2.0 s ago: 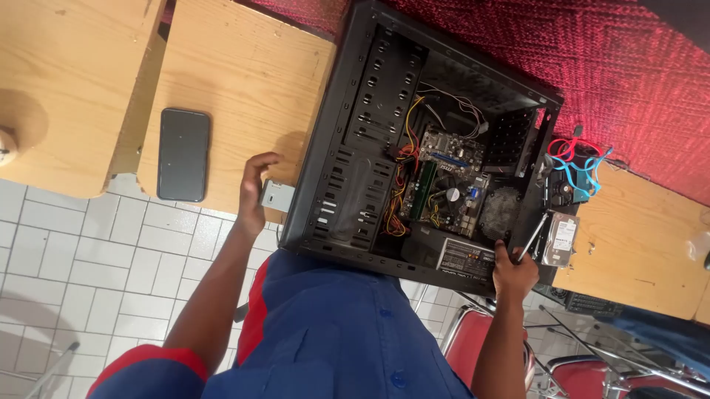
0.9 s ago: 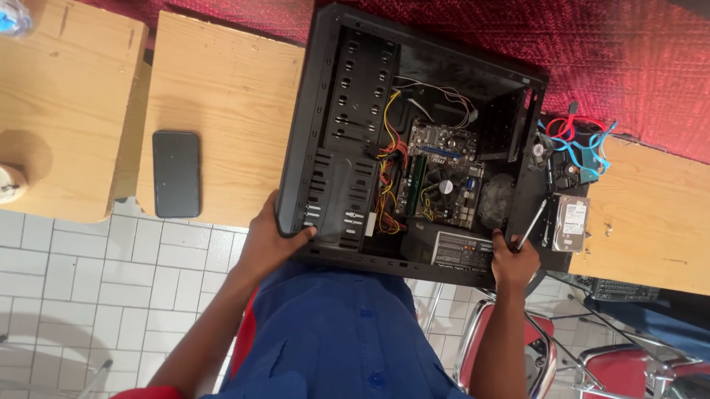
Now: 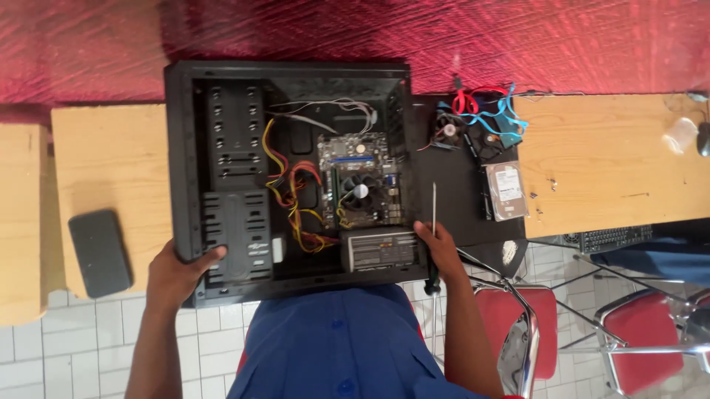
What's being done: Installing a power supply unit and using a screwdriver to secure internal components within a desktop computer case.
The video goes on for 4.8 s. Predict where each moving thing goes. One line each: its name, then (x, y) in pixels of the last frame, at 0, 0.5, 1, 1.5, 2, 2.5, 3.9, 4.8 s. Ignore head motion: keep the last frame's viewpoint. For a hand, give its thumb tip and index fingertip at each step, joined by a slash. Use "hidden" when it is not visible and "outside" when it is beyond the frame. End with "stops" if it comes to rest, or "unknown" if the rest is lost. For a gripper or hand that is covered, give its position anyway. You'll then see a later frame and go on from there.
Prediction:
black desktop computer case: (297, 180) (286, 177) (283, 182) (288, 184) (291, 177) stops
dark-handled screwdriver: (434, 233) (525, 253) (544, 222) (565, 223) (419, 242) (372, 255) (333, 266) (344, 279)
left hand: (227, 250)/(195, 247) (228, 247)/(200, 243) (223, 249)/(199, 245) (215, 252)/(170, 227) (383, 267)/(387, 241) (308, 236)/(318, 235) (269, 241)/(280, 237) (278, 247)/(285, 243)
right hand: (414, 225)/(419, 231) (517, 241)/(520, 235) (539, 226)/(537, 230) (546, 212)/(546, 207) (388, 234)/(394, 230) (350, 272)/(360, 257) (339, 292)/(333, 262) (354, 278)/(347, 275)

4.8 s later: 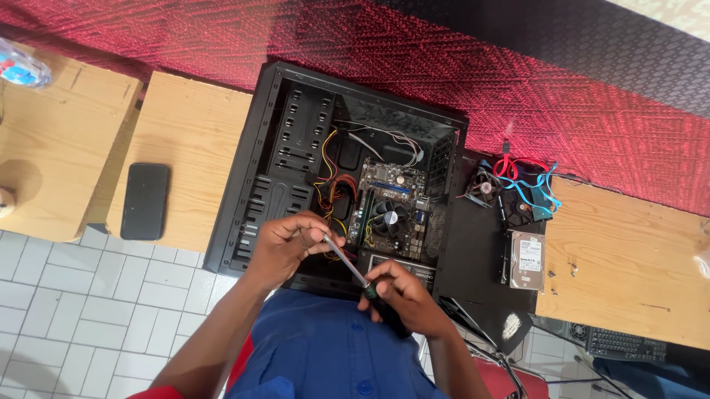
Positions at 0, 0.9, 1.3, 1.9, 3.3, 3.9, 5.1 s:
dark-handled screwdriver: (366, 286) (364, 270) (365, 226) (388, 243) (357, 243) (347, 245) (277, 232)
left hand: (322, 235)/(328, 234) (296, 225)/(303, 222) (275, 199)/(286, 190) (269, 245)/(266, 231) (318, 287)/(311, 244) stops
right hand: (377, 286)/(369, 283) (389, 272)/(379, 255) (406, 244)/(398, 226) (428, 250)/(419, 235) (380, 251)/(398, 238) (361, 258)/(382, 240) (289, 247)/(285, 222)

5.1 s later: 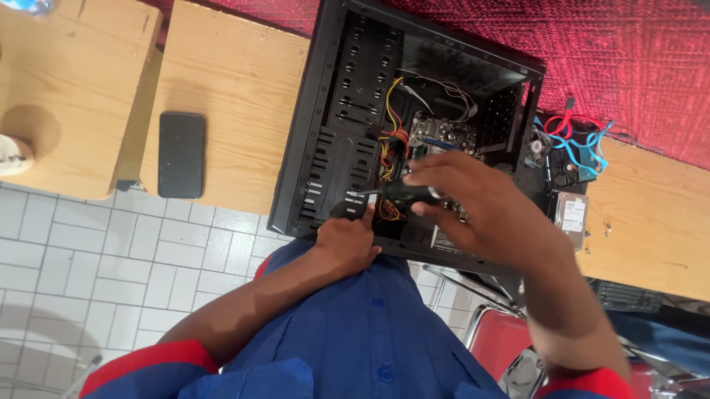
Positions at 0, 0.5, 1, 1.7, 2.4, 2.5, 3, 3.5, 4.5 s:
dark-handled screwdriver: (399, 194) (390, 183) (391, 190) (394, 189) (397, 188) (400, 188) (398, 189) (398, 185) (394, 190)
left hand: (380, 248)/(371, 203) (382, 246)/(369, 218) (383, 245)/(368, 205) (382, 244)/(368, 208) (382, 245)/(368, 215) (383, 245)/(368, 211) stops
right hand: (416, 210)/(407, 182) (392, 196)/(399, 164) (405, 210)/(400, 163) (404, 204)/(397, 165) (408, 205)/(410, 164) (400, 203)/(406, 168) (420, 197)/(398, 177) (472, 216)/(397, 195) (453, 208)/(397, 177)

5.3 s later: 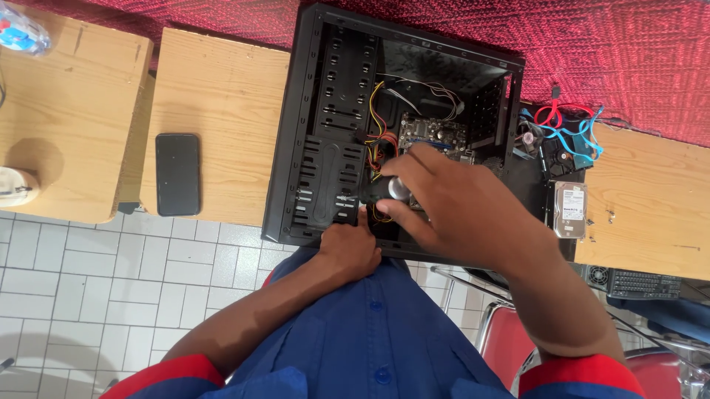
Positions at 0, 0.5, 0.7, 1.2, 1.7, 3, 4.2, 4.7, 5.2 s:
right hand: (386, 205)/(386, 173) (384, 206)/(380, 173) (377, 201)/(381, 165) (407, 203)/(375, 174) (442, 207)/(374, 199) (434, 203)/(360, 193) (376, 214)/(386, 174) (382, 218)/(364, 198) (419, 206)/(351, 179)

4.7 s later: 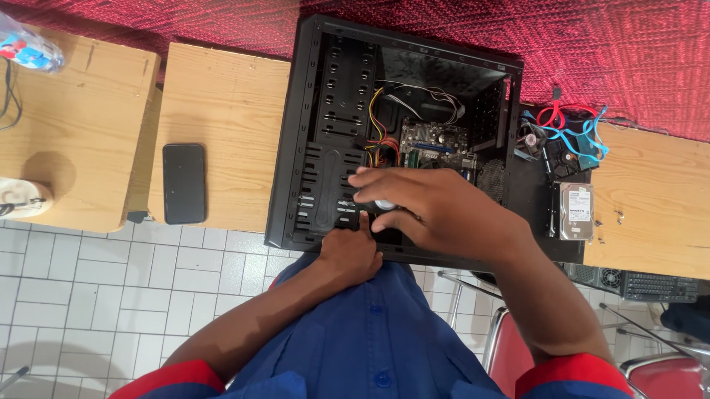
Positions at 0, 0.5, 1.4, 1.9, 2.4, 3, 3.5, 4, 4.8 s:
dark-handled screwdriver: (375, 204) (366, 186) (375, 192) (372, 205) (362, 190) (370, 183) (383, 192) (374, 195) (375, 168)
left hand: (382, 253)/(365, 214) (381, 251)/(364, 212) (380, 251)/(362, 211) (381, 253)/(360, 249) (383, 254)/(359, 259) (382, 254)/(360, 234) (383, 256)/(360, 247) (382, 250)/(359, 252) (377, 252)/(361, 210)
right hand: (376, 220)/(359, 201) (413, 208)/(344, 183) (371, 213)/(357, 168) (372, 224)/(342, 193) (347, 218)/(345, 154) (349, 200)/(367, 145) (346, 196)/(362, 206) (354, 217)/(342, 182) (361, 195)/(373, 130)

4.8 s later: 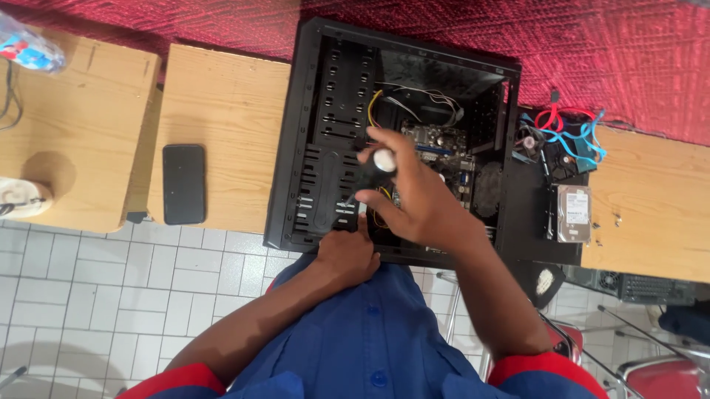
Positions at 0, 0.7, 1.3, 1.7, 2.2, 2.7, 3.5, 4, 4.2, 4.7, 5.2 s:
dark-handled screwdriver: (374, 172) (374, 194) (375, 194) (377, 186) (377, 184) (367, 200) (381, 188) (372, 194) (373, 190) (374, 189) (374, 197)
right hand: (359, 198)/(372, 134) (360, 215)/(387, 181) (376, 212)/(383, 180) (431, 201)/(375, 188) (412, 204)/(357, 188) (384, 201)/(366, 189) (394, 196)/(368, 197) (386, 207)/(358, 184) (415, 203)/(355, 199) (422, 204)/(357, 198) (376, 214)/(373, 185)

